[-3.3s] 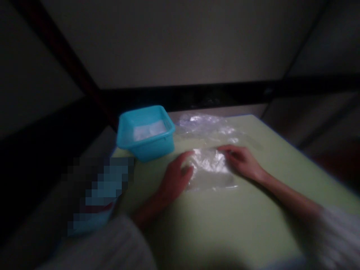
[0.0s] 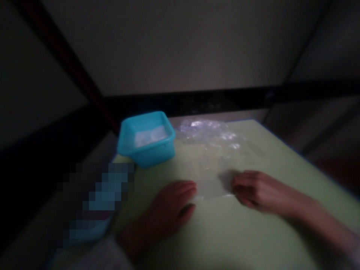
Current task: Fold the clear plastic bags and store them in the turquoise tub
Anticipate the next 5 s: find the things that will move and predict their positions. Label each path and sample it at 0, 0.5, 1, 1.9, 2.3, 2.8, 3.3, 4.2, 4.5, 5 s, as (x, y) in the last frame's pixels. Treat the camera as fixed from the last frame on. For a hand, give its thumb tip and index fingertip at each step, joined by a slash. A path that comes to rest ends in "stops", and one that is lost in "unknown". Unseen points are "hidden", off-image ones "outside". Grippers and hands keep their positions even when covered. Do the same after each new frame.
clear plastic bag: (214, 182) (212, 181) (212, 179) (223, 230) (202, 207) (207, 198) (201, 198) (209, 198) (210, 195) (208, 195)
left hand: (191, 205)/(198, 191) (191, 205)/(198, 191) (187, 192)/(193, 189) (184, 201)/(186, 210) (184, 178)/(176, 183) (183, 206)/(181, 172) (168, 169)/(162, 156) (205, 197)/(206, 173) (224, 208)/(212, 174) (213, 213)/(201, 174)
right hand: (237, 196)/(237, 200) (236, 192)/(234, 196) (237, 181)/(233, 182) (249, 191)/(252, 195) (220, 184)/(224, 184) (226, 180)/(230, 178) (230, 191)/(230, 188) (228, 215)/(209, 168) (224, 218)/(208, 171) (224, 218)/(208, 170)

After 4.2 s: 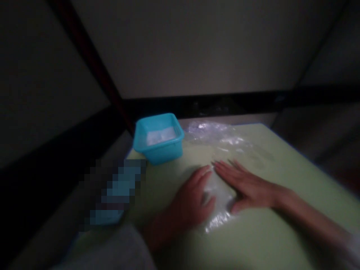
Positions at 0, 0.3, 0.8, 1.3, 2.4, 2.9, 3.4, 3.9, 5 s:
clear plastic bag: (214, 197) (215, 195) (213, 194) (209, 194) (211, 192) (212, 193) (211, 193) (212, 194) (209, 186)
left hand: (209, 195)/(211, 173) (228, 209)/(218, 174) (217, 212)/(206, 173) (199, 209)/(194, 173) (193, 193)/(196, 173) (187, 173)/(195, 183) (187, 175)/(193, 185) (187, 175)/(192, 186) (183, 173)/(187, 185)
right hand: (231, 215)/(215, 168) (228, 217)/(214, 171) (228, 218)/(214, 170) (229, 218)/(215, 170) (233, 221)/(218, 175) (240, 219)/(248, 224) (242, 218)/(249, 226) (241, 212)/(246, 218) (236, 190)/(233, 191)

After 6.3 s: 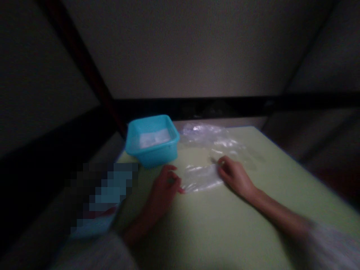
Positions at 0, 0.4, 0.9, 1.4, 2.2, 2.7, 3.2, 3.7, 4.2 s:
clear plastic bag: (201, 178) (201, 178) (201, 179) (200, 189) (197, 184) (197, 184) (197, 183) (196, 183) (196, 180)
left hand: (181, 179)/(177, 171) (181, 180)/(178, 172) (176, 176)/(174, 170) (196, 207)/(205, 186) (212, 237)/(217, 198) (210, 234)/(214, 195) (210, 236)/(213, 193) (212, 237)/(214, 193) (214, 243)/(218, 200)
right hand: (220, 169)/(218, 167) (223, 169)/(217, 167) (227, 171)/(218, 169) (226, 176)/(215, 172) (229, 186)/(220, 194) (231, 186)/(228, 196) (228, 188)/(218, 192) (227, 188)/(220, 193) (227, 188)/(217, 188)

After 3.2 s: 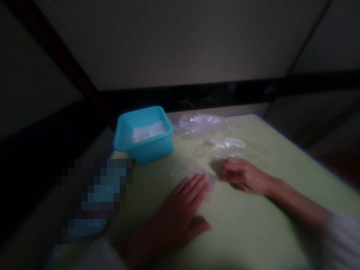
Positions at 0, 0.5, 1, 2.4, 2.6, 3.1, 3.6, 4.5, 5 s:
clear plastic bag: (195, 177) (194, 176) (193, 174) (200, 181) (199, 179) (196, 177) (195, 177) (193, 177) (200, 183)
left hand: (210, 229)/(211, 186) (212, 230)/(213, 186) (214, 236)/(217, 193) (204, 205)/(205, 174) (186, 180)/(188, 161) (177, 182)/(180, 160) (200, 221)/(212, 191) (204, 229)/(214, 196) (197, 213)/(207, 192)
right hand: (227, 180)/(217, 184) (226, 180)/(219, 186) (226, 180)/(216, 180) (223, 184)/(219, 188) (222, 185)/(219, 188) (227, 180)/(219, 184) (222, 189)/(226, 192) (219, 193)/(223, 196) (221, 195)/(217, 193)

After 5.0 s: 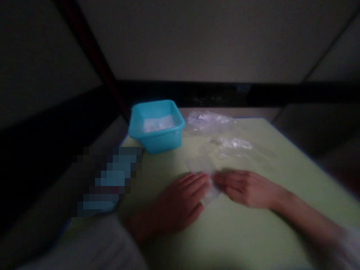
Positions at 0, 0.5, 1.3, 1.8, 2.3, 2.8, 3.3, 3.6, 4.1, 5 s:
clear plastic bag: (205, 178) (210, 180) (211, 175) (211, 172) (209, 172) (210, 172) (210, 173) (210, 173) stops
left hand: (200, 206)/(211, 187) (197, 203)/(207, 187) (198, 186)/(202, 188) (198, 176)/(190, 152) (197, 176)/(192, 153) (208, 193)/(210, 168) (207, 193)/(209, 170) (208, 194)/(211, 170) (205, 193)/(208, 169) (200, 176)/(195, 189)
right hand: (225, 192)/(221, 190) (230, 194)/(223, 194) (224, 181)/(231, 189) (229, 164)/(227, 157) (212, 200)/(207, 166) (210, 198)/(207, 163) (209, 199)/(207, 165) (211, 199)/(207, 165) (225, 186)/(220, 181) (222, 172)/(221, 171)

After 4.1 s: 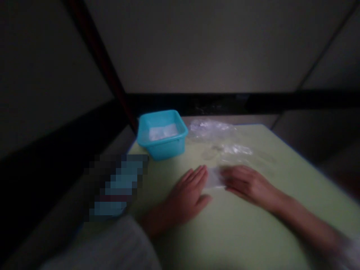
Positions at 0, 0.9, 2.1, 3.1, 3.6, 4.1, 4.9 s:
clear plastic bag: (214, 178) (215, 179) (208, 178) (208, 177) (209, 174) (213, 170) (213, 171)
left hand: (208, 198)/(210, 175) (203, 181)/(199, 194) (200, 177)/(197, 186) (201, 178)/(201, 180) (204, 187)/(201, 181) (199, 178)/(198, 176) (168, 147)/(169, 146)
right hand: (227, 190)/(222, 186) (223, 177)/(223, 176) (217, 167)/(210, 158) (214, 178)/(209, 169) (213, 178)/(210, 167) (217, 175)/(214, 163) (216, 176)/(214, 164)

